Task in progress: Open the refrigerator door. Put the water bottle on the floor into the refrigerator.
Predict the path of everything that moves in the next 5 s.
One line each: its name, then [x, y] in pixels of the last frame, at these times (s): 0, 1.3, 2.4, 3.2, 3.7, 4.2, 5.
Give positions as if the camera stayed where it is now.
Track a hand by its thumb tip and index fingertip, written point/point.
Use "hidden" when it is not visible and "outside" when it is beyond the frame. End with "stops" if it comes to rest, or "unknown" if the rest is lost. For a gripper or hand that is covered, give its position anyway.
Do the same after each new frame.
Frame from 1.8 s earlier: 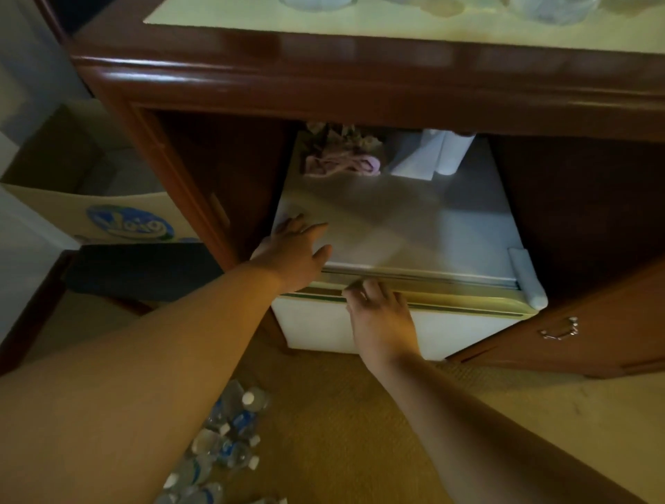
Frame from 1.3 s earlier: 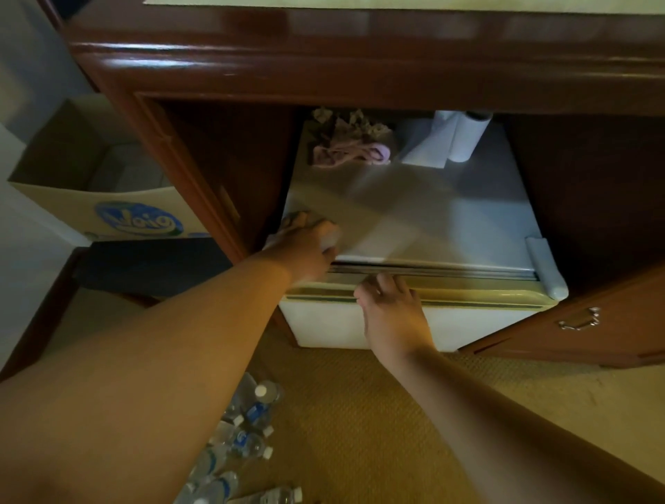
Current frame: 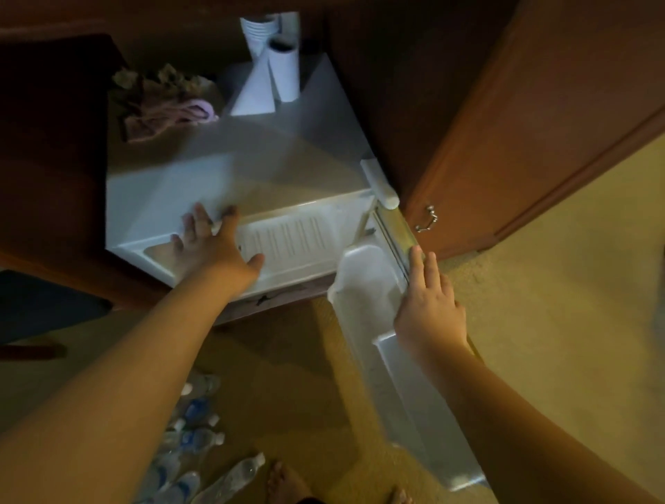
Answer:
white mini fridge door: [405, 358] [395, 261] stops
water bottle with white and green label: [229, 481] [229, 481] [229, 481] [220, 495] [210, 414] [266, 298] [292, 225]
water bottle with blue and green label: [179, 489] [179, 489] [179, 489] [177, 496] [200, 415] [228, 316] [239, 271]
left hand: [261, 253]/[229, 202] [253, 254]/[217, 203] outside outside unknown
right hand: [406, 300]/[422, 245] [383, 281]/[415, 224] outside/[159, 479] [248, 465]/[221, 464] [204, 423]/[200, 416] [256, 280]/[261, 273] [293, 201]/[306, 192]

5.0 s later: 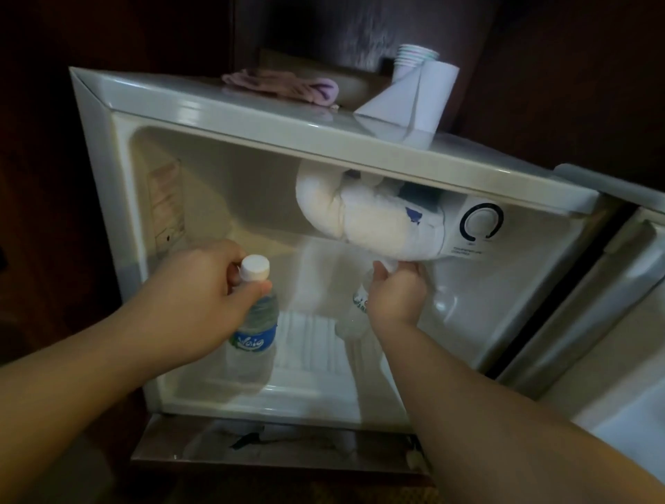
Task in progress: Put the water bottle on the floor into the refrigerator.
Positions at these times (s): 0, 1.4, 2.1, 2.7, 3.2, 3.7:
water bottle with white and green label: [359, 307] [393, 288] [402, 298] stops
water bottle with blue and green label: [253, 324] [267, 314] [322, 309] [351, 300] [368, 298] [371, 302]
left hand: [269, 282]/[250, 286] [280, 276]/[275, 272] [336, 266]/[329, 258] [362, 267]/[356, 262] [377, 265]/[369, 260] [387, 270]/[366, 255]
right hand: [375, 266]/[396, 264] [366, 292]/[409, 294] [344, 353]/[378, 331] [332, 391]/[352, 371] stops

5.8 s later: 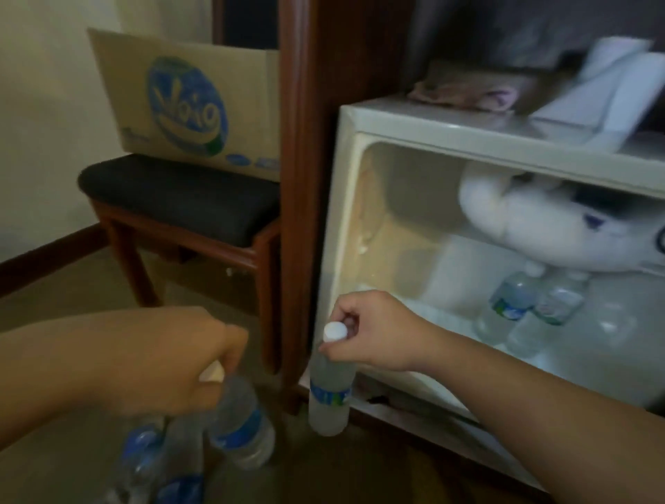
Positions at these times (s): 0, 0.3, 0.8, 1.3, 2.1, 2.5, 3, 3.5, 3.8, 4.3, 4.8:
water bottle with blue and green label: [331, 385] [425, 326] [469, 301] [468, 292] [470, 293] [476, 293] [479, 298] stops
water bottle with blue label: [239, 421] [373, 344] [407, 310] [422, 300] [422, 295] [425, 296] [432, 287] [442, 287] [444, 286] [443, 284] [433, 290]
left hand: [238, 382]/[248, 368] [378, 309]/[385, 293] [421, 276]/[423, 262] [435, 257]/[438, 239] [438, 251]/[440, 235] [441, 252]/[443, 236] [448, 247]/[437, 248] [458, 249]/[450, 244] [458, 246]/[454, 232] [437, 263]/[455, 241] [298, 338]/[281, 335]
right hand: [324, 352]/[334, 340] [419, 290]/[435, 288] [470, 267]/[483, 267] [484, 278]/[490, 258] [499, 281]/[493, 260] [499, 283]/[494, 248] [438, 359]/[441, 346] [421, 368]/[426, 339] [421, 368]/[426, 340] [419, 370]/[426, 346] [307, 381]/[302, 372]

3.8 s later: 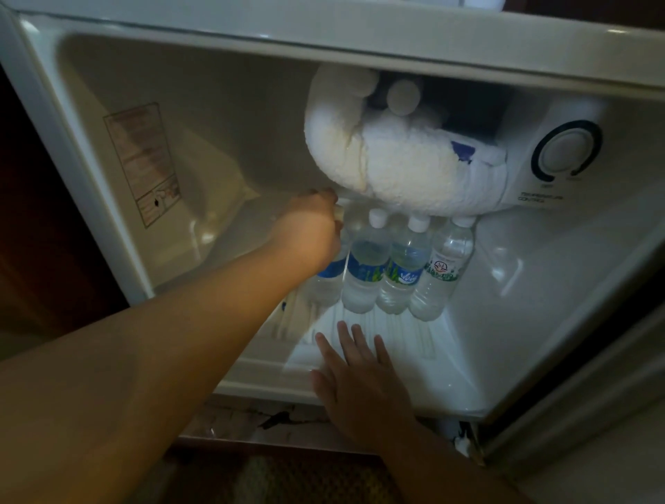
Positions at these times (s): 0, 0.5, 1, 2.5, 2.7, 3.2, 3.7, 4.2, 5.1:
water bottle with blue label: [328, 263] [323, 262] [315, 266] stops
water bottle with blue and green label: hidden hidden outside outside outside [247, 336] [277, 251] [288, 257] [291, 259]
water bottle with white patterned label: hidden hidden hidden outside outside [141, 419] [200, 341] [215, 327] [242, 283]
left hand: [333, 211]/[328, 193] [307, 237]/[326, 205] [47, 423]/[20, 423] outside outside [126, 371]/[121, 340] [206, 278]/[185, 267] [224, 265]/[209, 254] [246, 222]/[227, 216]
right hand: [316, 371]/[321, 332] [314, 373]/[323, 338] [126, 460]/[127, 441] outside outside [217, 284]/[259, 270] [270, 204]/[281, 199] [283, 212]/[287, 201] [270, 381]/[265, 333]

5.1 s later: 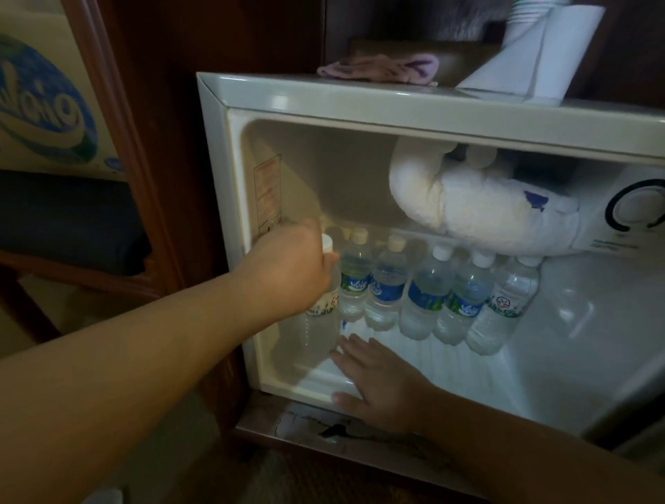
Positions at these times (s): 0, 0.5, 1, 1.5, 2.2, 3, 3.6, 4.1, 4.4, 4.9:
water bottle with white patterned label: [321, 299] [321, 275] [323, 275] [324, 269] [326, 260] stops
water bottle with blue OK label: outside outside outside outside outside outside outside outside [315, 411] [361, 308]
water bottle with blue and green label: outside outside outside outside outside outside outside outside outside [265, 407]
left hand: [337, 249]/[319, 242] [331, 226]/[320, 218] [332, 234]/[328, 222] [346, 259]/[342, 239] outside outside outside [116, 488]/[125, 464] [200, 437]/[211, 401] [276, 325]/[270, 301]
right hand: [335, 391]/[331, 347] [333, 402]/[330, 351] [334, 401]/[331, 353] [330, 401]/[332, 362] outside outside outside/[100, 500] [198, 469]/[207, 441] [301, 350]/[320, 341] [362, 258]/[381, 264]

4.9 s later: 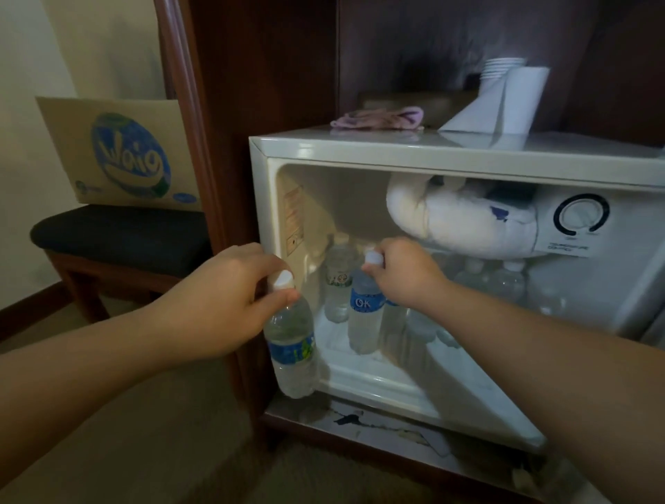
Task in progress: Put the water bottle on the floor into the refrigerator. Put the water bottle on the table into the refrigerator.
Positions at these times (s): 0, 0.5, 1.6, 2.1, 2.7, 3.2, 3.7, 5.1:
water bottle with blue OK label: [366, 303] [354, 296] [364, 301] [364, 301] [364, 301] [364, 301] [364, 301] hidden
water bottle with blue and green label: [291, 341] [288, 338] [313, 305] [322, 297] [331, 297] [331, 297] [334, 287] hidden
left hand: [298, 291]/[294, 284] [296, 296]/[300, 285] [322, 255]/[313, 262] [323, 262]/[326, 258] [331, 265]/[337, 255] [330, 265]/[344, 249] [335, 332]/[340, 299] unknown
right hand: [366, 263]/[382, 268] [359, 259]/[371, 269] [374, 277]/[386, 285] [363, 392]/[379, 373] [366, 404]/[382, 371] [366, 401]/[381, 370] [360, 404]/[378, 371] unknown

